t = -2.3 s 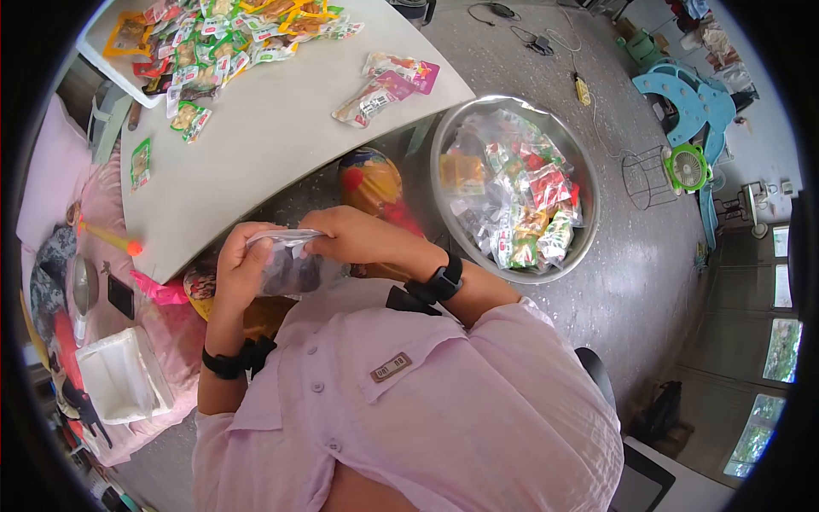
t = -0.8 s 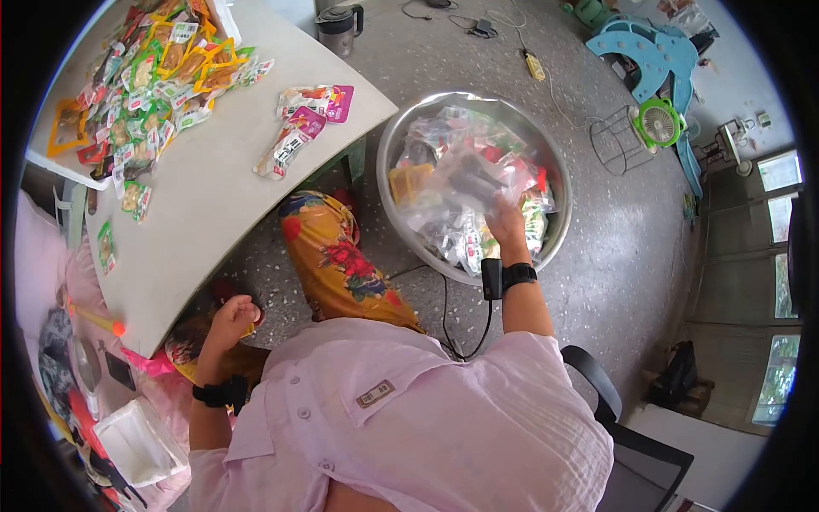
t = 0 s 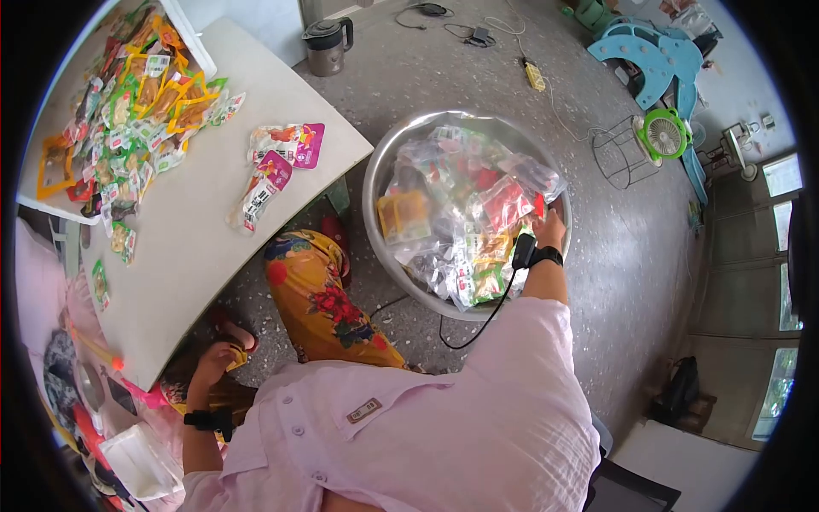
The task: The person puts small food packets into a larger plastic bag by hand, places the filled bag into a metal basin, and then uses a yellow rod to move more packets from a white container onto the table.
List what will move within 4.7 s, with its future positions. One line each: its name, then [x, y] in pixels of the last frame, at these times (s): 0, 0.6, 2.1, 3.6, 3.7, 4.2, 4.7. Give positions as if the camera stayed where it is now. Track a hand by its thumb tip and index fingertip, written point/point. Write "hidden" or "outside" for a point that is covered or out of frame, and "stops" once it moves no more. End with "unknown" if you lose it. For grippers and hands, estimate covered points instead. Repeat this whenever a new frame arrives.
empty clear plastic bag: [141, 467] [141, 467] [139, 465] [148, 391] [150, 390] [153, 410] [137, 381]
left hand: [230, 356]/[230, 348] [225, 357]/[224, 348] [149, 464]/[151, 465] [181, 374]/[178, 374] [183, 373]/[180, 374] [152, 391]/[153, 395] [109, 365]/[114, 369]
right hand: [551, 207]/[548, 210] [478, 217]/[479, 213] [271, 295]/[264, 291] [173, 360]/[174, 363] [175, 360]/[176, 364] [180, 366]/[181, 364] [197, 348]/[197, 346]

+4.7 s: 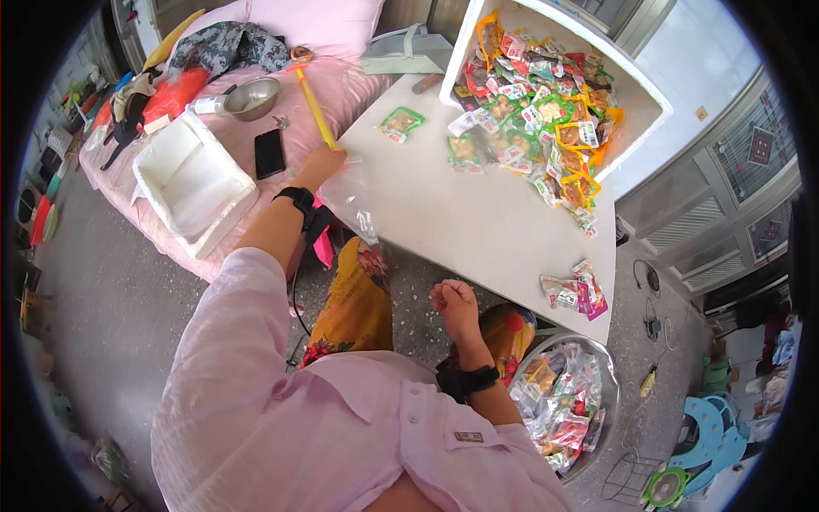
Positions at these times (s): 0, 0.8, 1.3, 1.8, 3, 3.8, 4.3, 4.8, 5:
empty clear plastic bag: [349, 201] [399, 270] [429, 362] [390, 285] [388, 281] stops
yellow rod with orange ends: [315, 109] [347, 133] [423, 166] [568, 235] [558, 248] [568, 295] [544, 210] [516, 242] [506, 257]
left hand: [345, 153]/[334, 156] [386, 233]/[385, 228] [437, 345]/[439, 324] [400, 271]/[393, 254] [391, 274]/[385, 261] [392, 275]/[386, 261] [384, 272]/[378, 259] [385, 272]/[378, 258] unknown
right hand: [445, 286]/[442, 283] [474, 266]/[471, 262] [433, 298]/[448, 272] [539, 309]/[554, 293] [538, 310]/[551, 295] [536, 379]/[550, 360] [538, 277]/[546, 261] [509, 321]/[523, 301] [500, 344]/[514, 322]

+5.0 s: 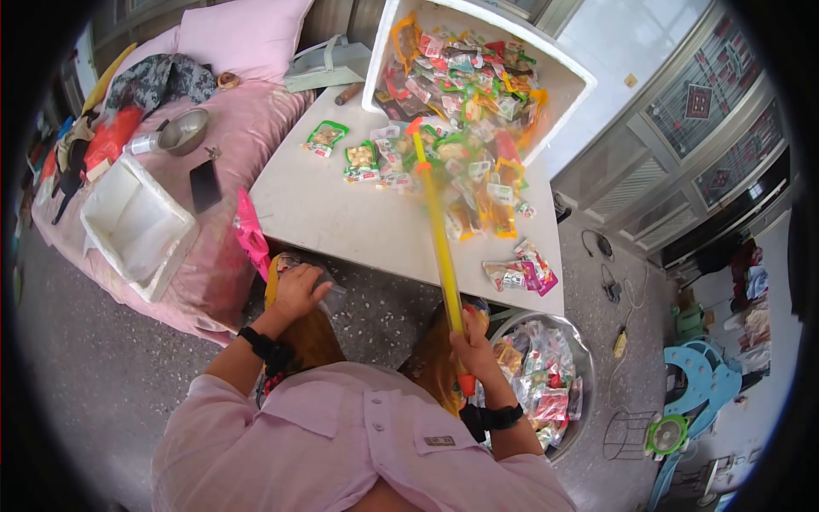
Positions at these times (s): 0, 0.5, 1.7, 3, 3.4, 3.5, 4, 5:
yellow rod with orange ends: [440, 250] [459, 211] [460, 145] [423, 174] [422, 219] [424, 217] [421, 145] [450, 178]
large orange-edged food packet: [404, 38] [404, 38] [404, 38] [384, 109] [374, 130] [374, 129] [382, 135] [382, 135]
right hand: [452, 335]/[462, 311] [471, 291]/[479, 269] [465, 207]/[470, 190] [440, 248]/[446, 228] [447, 305]/[458, 281] [449, 307]/[460, 283] [430, 192]/[435, 178] [467, 245]/[475, 224]

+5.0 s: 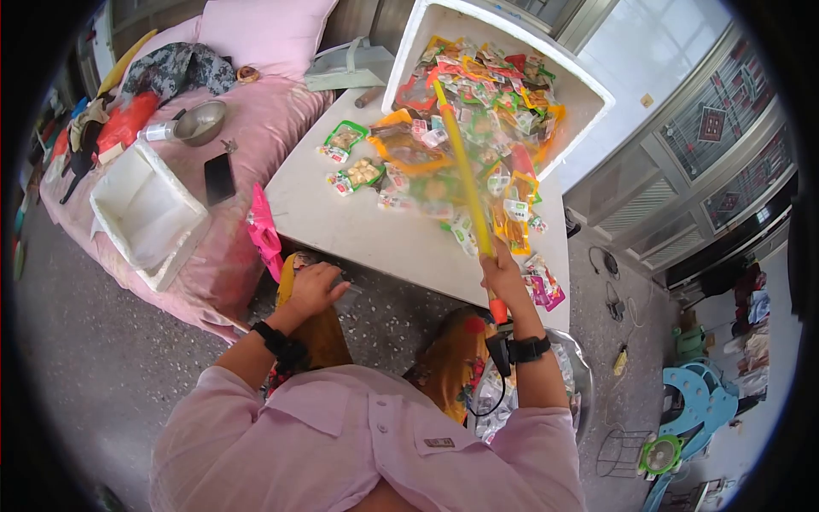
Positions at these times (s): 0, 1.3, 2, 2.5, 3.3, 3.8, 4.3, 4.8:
yellow rod with orange ends: [468, 189] [461, 201] [464, 208] [460, 187] [466, 239] [477, 199] [482, 231] [552, 175]
large orange-edged food packet: [407, 142] [407, 142] [407, 142] [407, 142] [395, 174] stops
large red-edged food packet: [416, 92] [419, 110] [424, 122] [422, 125] [434, 168] stops
right hand: [482, 257]/[489, 237] [475, 267]/[485, 246] [477, 276]/[483, 256] [484, 241]/[488, 222] [485, 335]/[491, 312] [489, 266]/[495, 248] [501, 315]/[507, 292] [542, 224]/[554, 212]

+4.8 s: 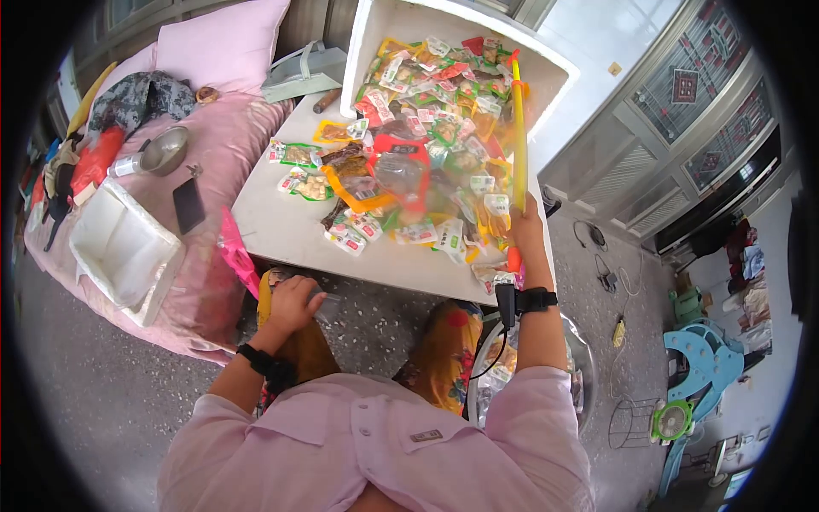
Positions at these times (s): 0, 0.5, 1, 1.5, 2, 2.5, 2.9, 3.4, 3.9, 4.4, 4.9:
yellow rod with orange ends: [520, 156] [527, 200] [530, 209] [510, 227] [514, 222] [531, 194] [527, 236] [522, 270] [411, 226] [470, 223] [471, 233]
large orange-edged food packet: [513, 109] [516, 115] [522, 123] [518, 127] [520, 128] [523, 119] [527, 132] [525, 225] stops
right hand: [515, 208]/[526, 194] [521, 258]/[529, 244] [520, 267]/[530, 251] [491, 291]/[501, 276] [494, 312]/[507, 292] [528, 247]/[539, 230] [520, 327]/[535, 310] [505, 343]/[519, 327] [428, 331]/[437, 303] [465, 288]/[475, 268] [471, 295]/[478, 276]

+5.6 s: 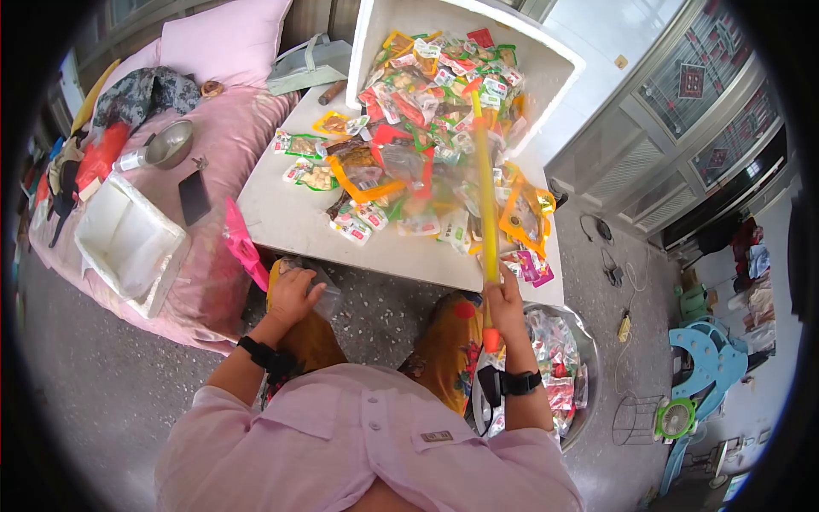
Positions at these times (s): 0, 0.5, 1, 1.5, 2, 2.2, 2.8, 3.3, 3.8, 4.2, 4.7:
yellow rod with orange ends: [486, 205] [462, 180] [486, 231] [473, 164] [494, 230] [504, 188] [481, 173] [493, 237] [511, 139] [501, 160] [477, 212]
right hand: [488, 285]/[497, 264] [470, 238]/[475, 220] [495, 313]/[502, 289] [487, 218]/[494, 201] [505, 314]/[516, 290] [507, 263]/[516, 245] [491, 226]/[497, 208] [501, 321]/[507, 298] [513, 180]/[520, 169] [506, 198]/[512, 186] [491, 288]/[497, 266]

